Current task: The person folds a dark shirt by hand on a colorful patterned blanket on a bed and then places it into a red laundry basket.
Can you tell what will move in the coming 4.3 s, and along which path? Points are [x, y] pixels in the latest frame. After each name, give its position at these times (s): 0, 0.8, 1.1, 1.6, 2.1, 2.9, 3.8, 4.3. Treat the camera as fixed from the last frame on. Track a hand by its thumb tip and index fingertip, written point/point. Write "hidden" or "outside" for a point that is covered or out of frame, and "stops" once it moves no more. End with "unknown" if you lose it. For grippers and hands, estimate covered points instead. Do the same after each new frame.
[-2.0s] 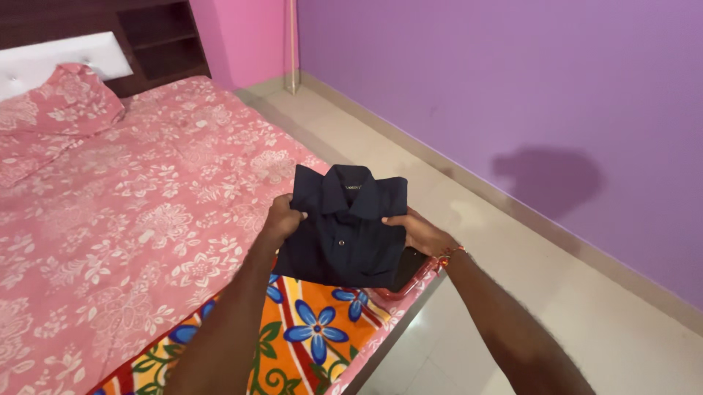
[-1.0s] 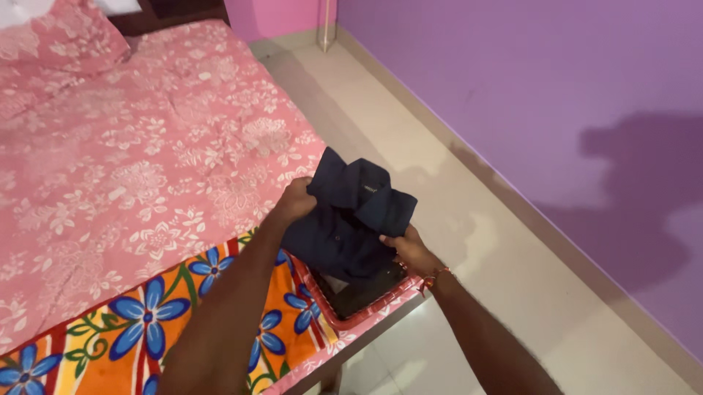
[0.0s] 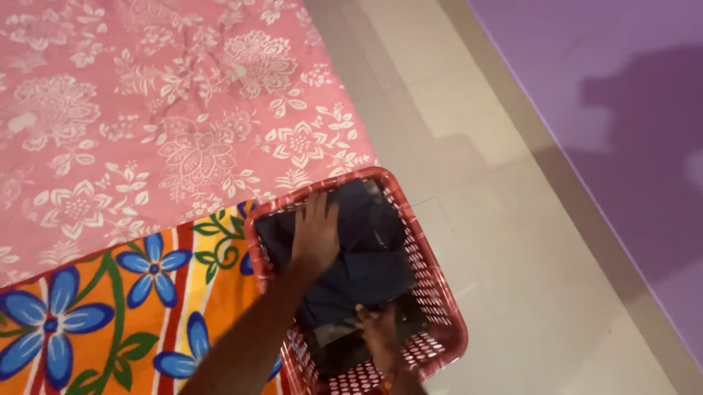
dark navy collared shirt: [341, 252] [327, 250] [328, 254] [328, 246] [322, 245] [328, 239] stops
left hand: [333, 228]/[334, 201] [352, 239]/[349, 208] [349, 237]/[346, 207] [323, 240]/[309, 209] [332, 253]/[327, 231] [316, 255]/[295, 234] stops
right hand: [356, 306]/[380, 297] [337, 277]/[353, 230] [337, 277]/[352, 229] [339, 275]/[353, 227] [340, 263]/[348, 223] [336, 272]/[352, 225] stops

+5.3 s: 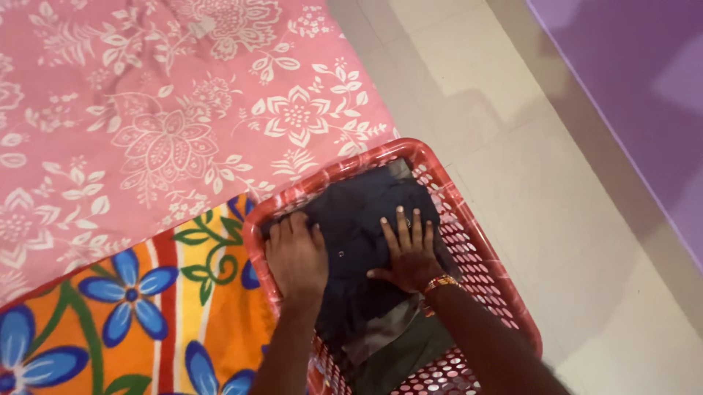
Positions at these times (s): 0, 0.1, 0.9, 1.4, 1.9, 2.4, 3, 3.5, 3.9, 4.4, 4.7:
left hand: [317, 227]/[304, 218] [319, 231]/[303, 211] [365, 308]/[352, 283] [284, 264]/[280, 223] [283, 258]/[277, 220] [282, 249]/[276, 211] [286, 256]/[278, 214] [301, 246]/[281, 207] [326, 246]/[297, 204] [341, 266]/[310, 215] [384, 291]/[349, 238]
right hand: [368, 275]/[385, 217] [370, 275]/[387, 219] [409, 282]/[410, 236] [376, 201]/[370, 191] [362, 229]/[364, 195] [364, 267]/[377, 221] [364, 270]/[373, 216] [374, 276]/[375, 232] [398, 269]/[400, 227] [427, 267]/[427, 224] [483, 307]/[475, 243]

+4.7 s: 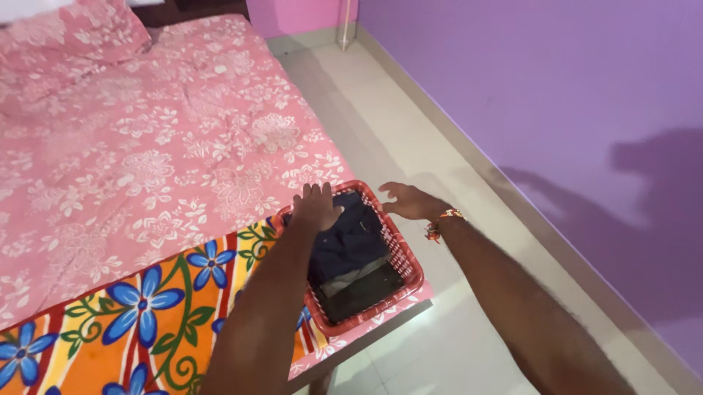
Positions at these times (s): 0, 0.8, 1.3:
left hand: [341, 213]/[324, 190] [374, 229]/[365, 219] [437, 202]/[428, 190]
right hand: [383, 210]/[383, 190] [458, 214]/[456, 205] [493, 222]/[505, 193]

